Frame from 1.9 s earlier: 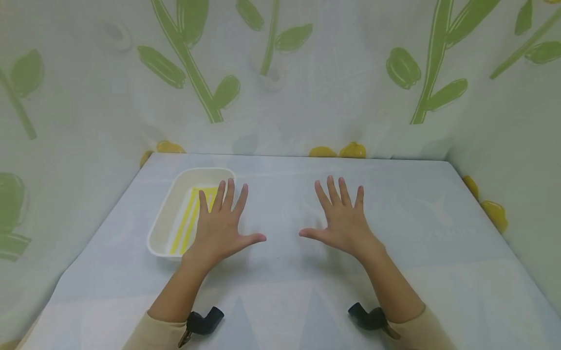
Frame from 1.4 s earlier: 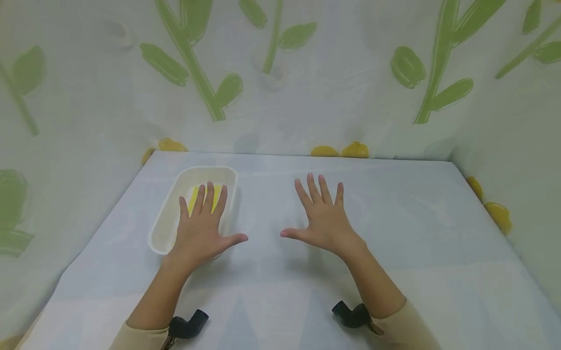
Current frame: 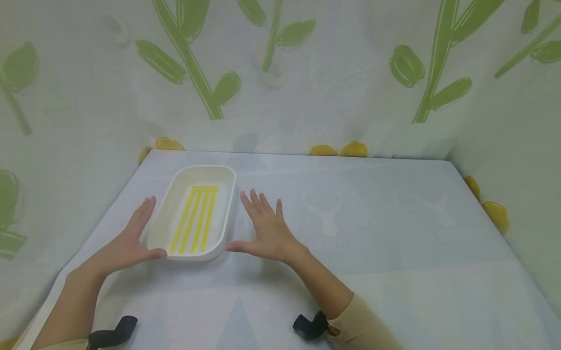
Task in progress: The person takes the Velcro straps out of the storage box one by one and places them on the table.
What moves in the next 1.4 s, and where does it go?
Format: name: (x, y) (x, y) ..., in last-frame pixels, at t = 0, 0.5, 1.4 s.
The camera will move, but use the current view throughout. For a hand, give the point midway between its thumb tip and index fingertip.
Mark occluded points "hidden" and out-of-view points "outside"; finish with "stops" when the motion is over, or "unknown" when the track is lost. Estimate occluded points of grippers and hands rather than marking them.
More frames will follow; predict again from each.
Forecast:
right hand: (232, 219) (228, 216) (220, 222)

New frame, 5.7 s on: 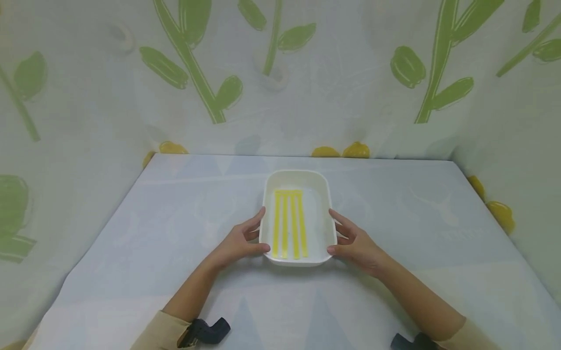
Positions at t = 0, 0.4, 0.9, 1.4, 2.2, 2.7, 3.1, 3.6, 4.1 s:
white plastic storage box: (297, 218) (307, 219) (316, 221) stops
left hand: (266, 228) (276, 229) (284, 231) (288, 232) stops
right hand: (326, 230) (337, 232) (345, 234) (350, 233) (357, 213) (333, 189) (315, 180) (298, 187) (292, 197)

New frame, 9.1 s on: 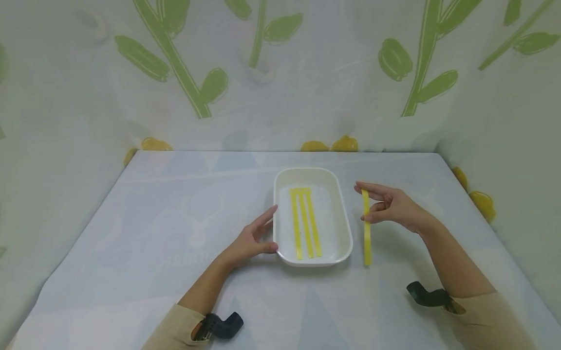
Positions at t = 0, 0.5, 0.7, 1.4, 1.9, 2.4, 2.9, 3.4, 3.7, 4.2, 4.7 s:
yellow Velcro strap: (367, 227) (360, 227) (359, 225) (359, 227) (356, 226) (356, 226) (356, 226) (356, 226) (356, 226) (356, 226) hidden
right hand: (360, 202) (354, 202) (352, 202) (352, 212) (351, 213) (353, 204) (351, 192) (335, 177) (320, 170) (299, 181) (295, 191)

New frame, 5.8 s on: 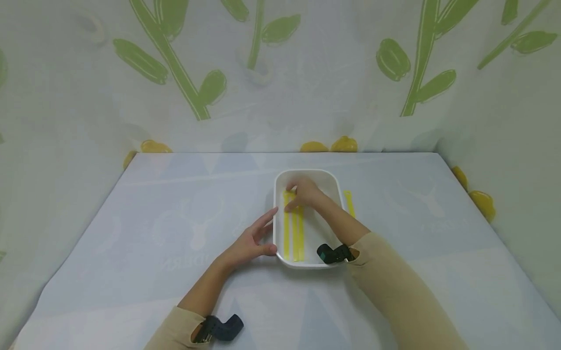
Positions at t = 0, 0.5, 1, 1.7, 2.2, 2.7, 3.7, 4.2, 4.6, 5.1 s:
yellow Velcro strap: (287, 225) (285, 223) (282, 215) (289, 201) (289, 184) (305, 175) (374, 182) (384, 205) (379, 218) (375, 224)
right hand: (285, 200) (282, 199) (278, 189) (278, 171) (287, 162) (305, 154) (375, 162) (381, 185) (375, 199) (370, 204)

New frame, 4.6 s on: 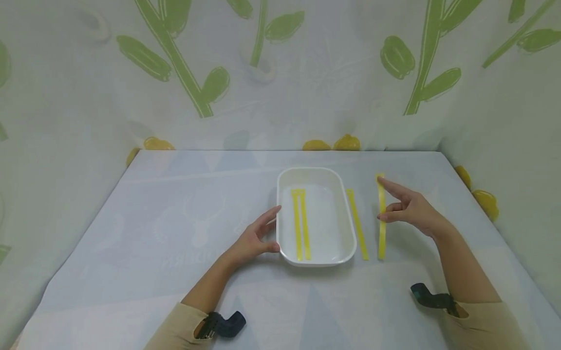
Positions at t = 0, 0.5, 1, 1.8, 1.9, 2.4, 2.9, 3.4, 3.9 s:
right hand: (378, 198) (373, 202) (370, 206) (368, 212) (368, 212) (367, 209) (359, 198) (344, 187) (316, 186)

